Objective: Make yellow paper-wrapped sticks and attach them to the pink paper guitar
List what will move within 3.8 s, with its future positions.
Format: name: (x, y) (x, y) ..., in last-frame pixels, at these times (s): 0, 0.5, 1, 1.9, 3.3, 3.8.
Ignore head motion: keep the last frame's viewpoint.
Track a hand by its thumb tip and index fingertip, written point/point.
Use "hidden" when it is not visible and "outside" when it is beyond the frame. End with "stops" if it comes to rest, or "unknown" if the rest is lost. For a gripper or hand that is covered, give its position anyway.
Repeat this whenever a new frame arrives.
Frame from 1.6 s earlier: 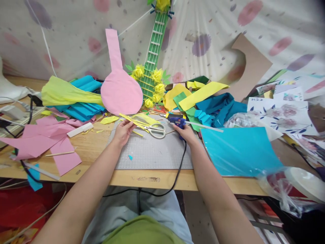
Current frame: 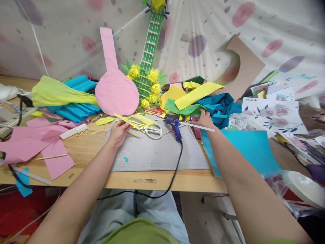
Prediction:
green paper sheet: (185, 109) (183, 108) (181, 106) (172, 112) stops
right hand: (190, 123)/(200, 112) (188, 120)/(198, 106) (187, 108)/(188, 102) (181, 121)/(189, 105) (202, 136)/(197, 130) (198, 134)/(191, 130)

